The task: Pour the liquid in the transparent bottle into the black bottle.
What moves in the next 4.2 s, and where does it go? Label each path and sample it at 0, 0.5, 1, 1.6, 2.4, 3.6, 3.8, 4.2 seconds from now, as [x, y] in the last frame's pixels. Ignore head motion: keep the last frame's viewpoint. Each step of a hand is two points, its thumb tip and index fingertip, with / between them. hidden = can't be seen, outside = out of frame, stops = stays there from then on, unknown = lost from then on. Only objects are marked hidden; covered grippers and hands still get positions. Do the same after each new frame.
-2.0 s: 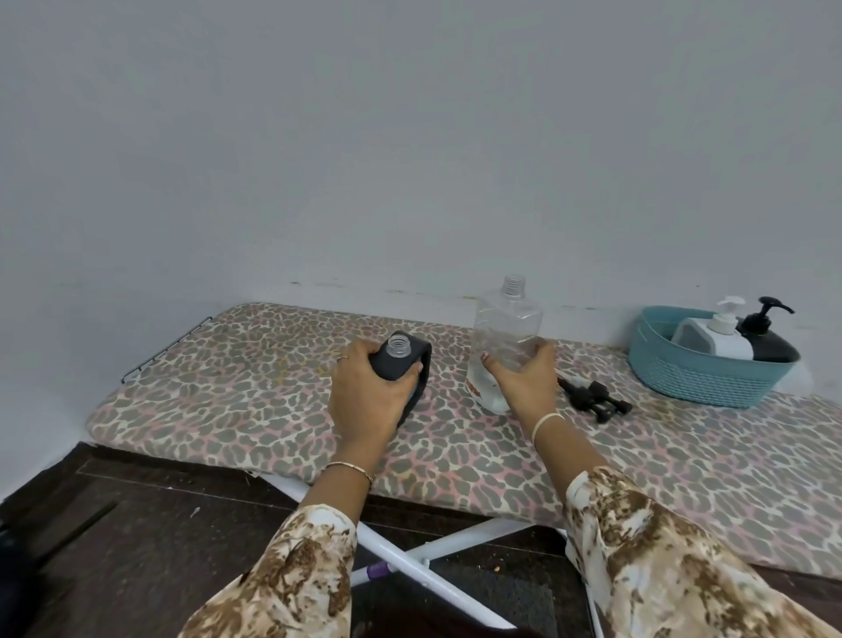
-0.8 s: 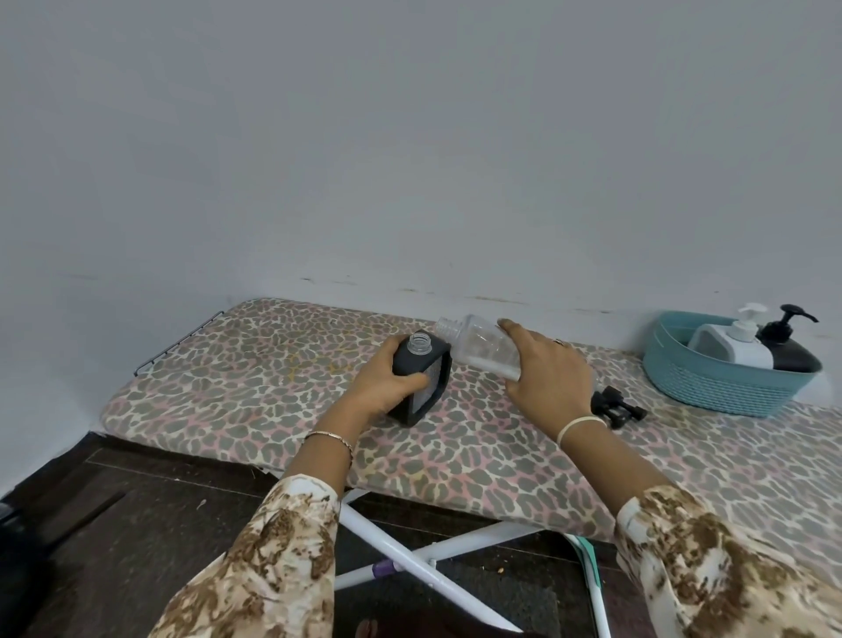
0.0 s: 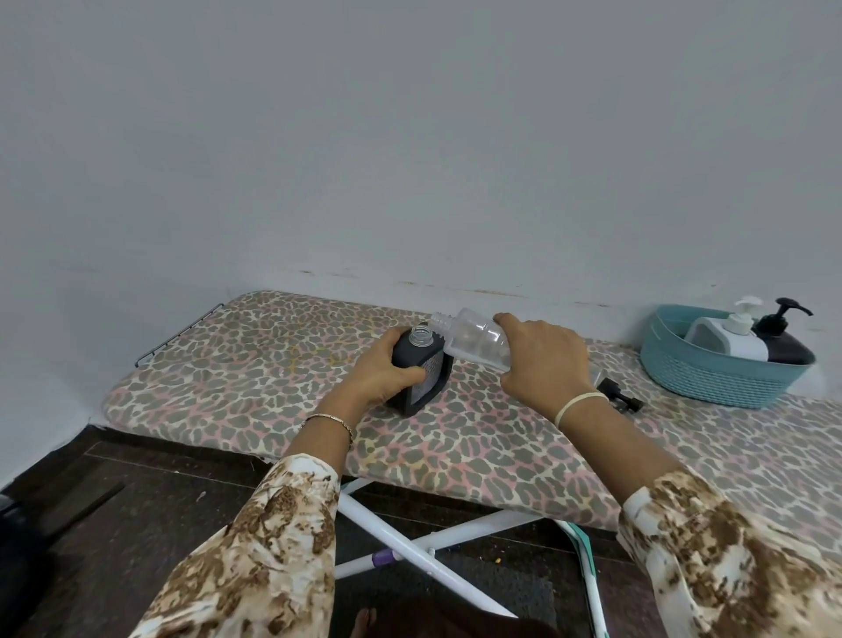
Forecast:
right hand: [519, 361]/[499, 320] [518, 348]/[498, 316] [517, 354]/[499, 329] [522, 343]/[503, 325] [521, 337]/[503, 324] stops

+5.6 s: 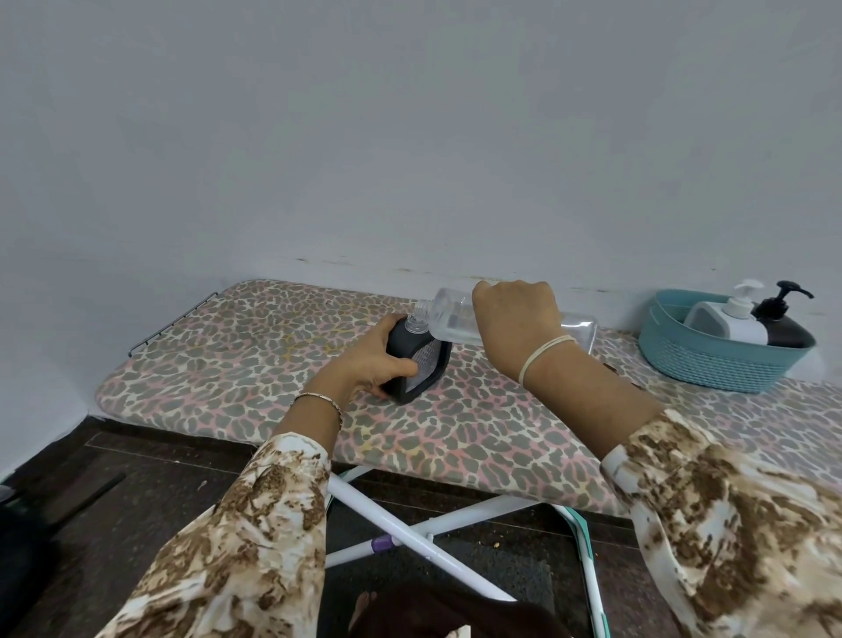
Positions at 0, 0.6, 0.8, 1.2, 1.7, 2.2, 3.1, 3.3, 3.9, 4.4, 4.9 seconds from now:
right hand: [508, 320]/[495, 307] [507, 320]/[494, 307] [506, 318]/[493, 305] [503, 317]/[489, 304] [502, 316]/[488, 300] [498, 317]/[485, 291] [496, 315]/[482, 288] [496, 316]/[481, 291] [504, 315]/[492, 304] stops

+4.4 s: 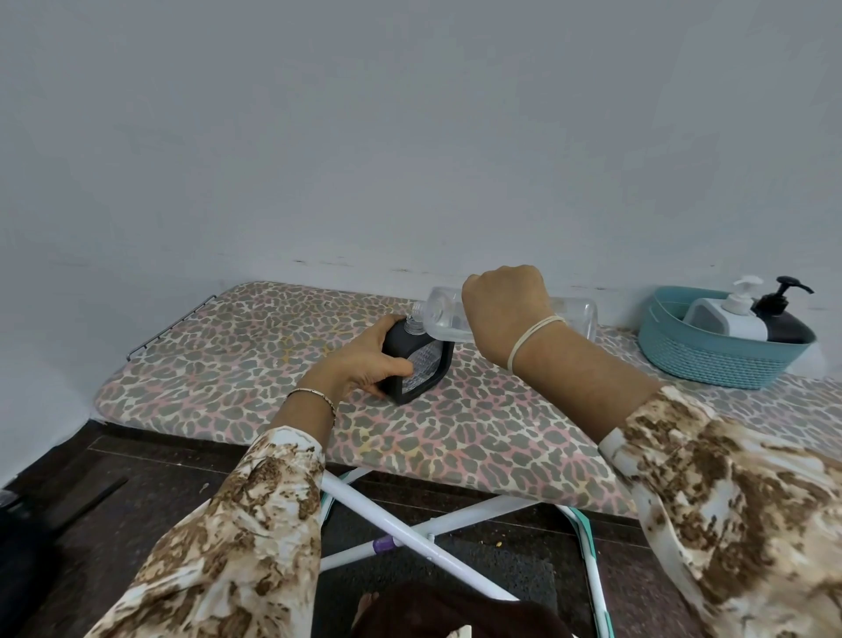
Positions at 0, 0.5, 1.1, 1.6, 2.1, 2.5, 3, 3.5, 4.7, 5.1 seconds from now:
transparent plastic bottle: [504, 316] [504, 315] [504, 312] [506, 312] [505, 310] [504, 309] [505, 308] [505, 309] [504, 316] [504, 348]
right hand: [497, 312]/[486, 304] [495, 311]/[485, 301] [495, 310]/[482, 299] [493, 311]/[481, 297] [491, 309]/[479, 296] [493, 307]/[481, 297] [489, 306]/[479, 295] [490, 306]/[480, 294] [501, 306]/[490, 300] [493, 368]/[499, 322]

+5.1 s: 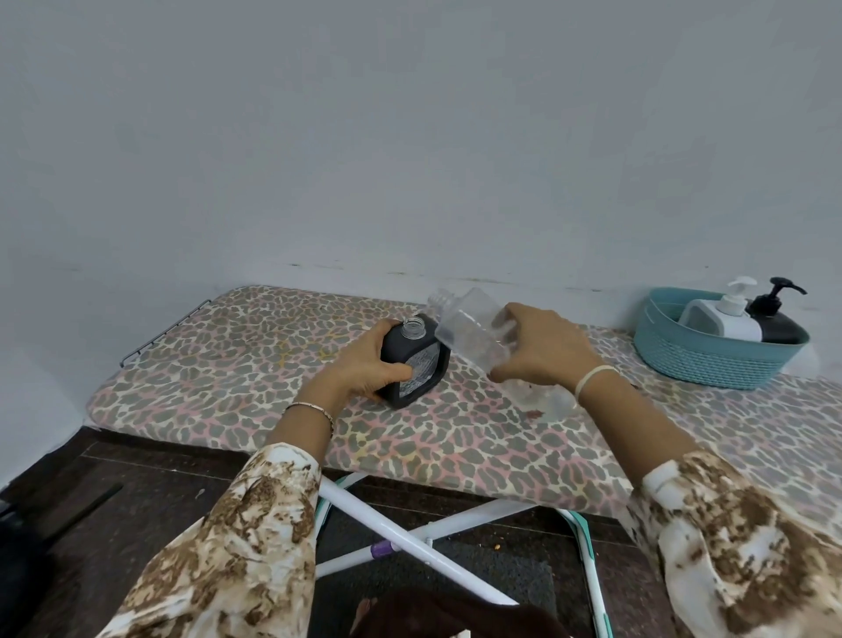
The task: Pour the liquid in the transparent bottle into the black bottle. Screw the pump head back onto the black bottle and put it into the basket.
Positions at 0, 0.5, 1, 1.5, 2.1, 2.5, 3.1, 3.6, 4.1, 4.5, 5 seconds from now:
transparent plastic bottle: [500, 353] [513, 314] stops
black square bottle with clear window: [413, 363] [414, 360] [416, 361] [437, 372] [441, 376] [443, 377] [438, 378] stops
black pump head with short tube: hidden [604, 384] [604, 384] [589, 380] [642, 314] [512, 267] [446, 327] stops
left hand: [409, 373]/[406, 329] [410, 370]/[405, 326] [413, 370]/[410, 328] [437, 379]/[419, 344] [442, 394]/[423, 350] stops
right hand: [489, 372]/[495, 325] [499, 321]/[527, 303] [517, 372]/[557, 329] [578, 394]/[602, 374] [639, 297]/[649, 290] [526, 236]/[527, 232] [441, 329]/[436, 320] [428, 340]/[427, 322] [432, 336]/[446, 320] [443, 334]/[449, 320] [432, 336]/[458, 325]

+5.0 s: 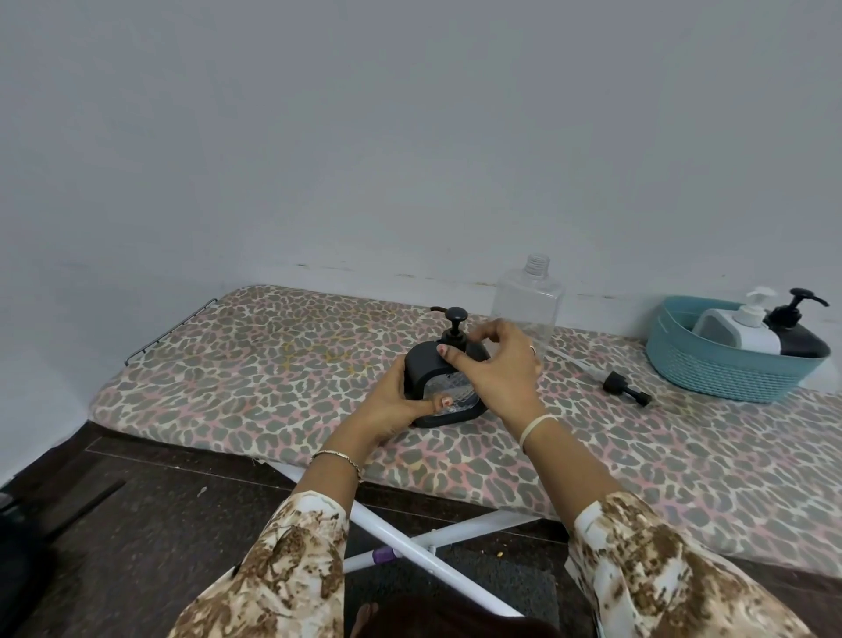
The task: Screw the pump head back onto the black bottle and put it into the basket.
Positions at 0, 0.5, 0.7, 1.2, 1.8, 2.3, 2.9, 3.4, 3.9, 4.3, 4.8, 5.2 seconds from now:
black square bottle with clear window: [443, 384] [443, 385] [444, 383] [443, 384] [444, 384] [440, 386] [439, 386] [468, 397] [605, 390] [726, 352] [764, 286] [748, 294]
black pump head with short tube: [454, 332] [456, 332] [457, 331] [458, 331] [459, 331] [459, 333] [462, 333] [481, 346] [615, 321] [737, 279] [772, 228] [761, 245]
left hand: [450, 401]/[433, 355] [453, 401]/[433, 354] [452, 402]/[433, 356] [453, 400]/[432, 354] [454, 401]/[431, 357] [456, 400]/[432, 358] [457, 399]/[430, 362] [470, 416]/[445, 365] [590, 397]/[550, 336] [738, 291]/[697, 287] [768, 247]/[739, 243] [754, 267]/[734, 267]
right hand: [441, 343]/[468, 331] [436, 340]/[455, 324] [447, 340]/[457, 323] [444, 339]/[454, 327] [445, 343]/[457, 325] [444, 339]/[460, 337] [449, 341]/[469, 357] [473, 376]/[486, 338] [598, 387]/[610, 350] [689, 342]/[730, 332] [731, 286]/[775, 277] [720, 303]/[765, 290]

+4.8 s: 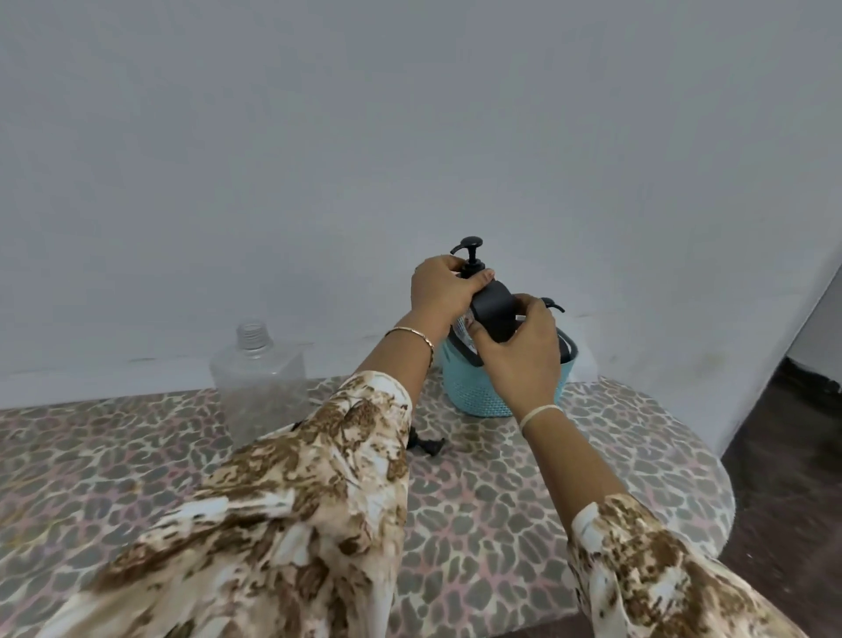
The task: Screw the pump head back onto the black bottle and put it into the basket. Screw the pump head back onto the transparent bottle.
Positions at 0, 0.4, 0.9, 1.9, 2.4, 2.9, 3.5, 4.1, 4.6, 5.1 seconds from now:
transparent plastic bottle: [262, 391] [262, 391] [262, 391] [262, 391] [262, 391] [262, 391] [266, 414] [272, 408] stops
black square bottle with clear window: [482, 320] [484, 325] [485, 351] [476, 351] stops
black pump head with short tube: [471, 259] [481, 274] [481, 316] [476, 323] stops
black pump head with long tube: [416, 441] [416, 441] [416, 441] [401, 445] [390, 397] [330, 230] [328, 137] [313, 143] [327, 143] [267, 281]
left hand: [494, 270]/[475, 268] [498, 287]/[486, 288] [495, 332]/[478, 329] [389, 470]/[371, 423] [385, 411]/[392, 378] [273, 381]/[238, 333] [289, 384]/[210, 328] [299, 380]/[239, 333] stops
right hand: [469, 316]/[506, 299] [475, 330]/[509, 310] [479, 350]/[489, 354] [410, 460]/[412, 434] [368, 413]/[384, 381] [295, 215]/[302, 209] [304, 98]/[323, 116] [292, 108]/[311, 127] [311, 105]/[322, 118] [248, 269]/[247, 267]

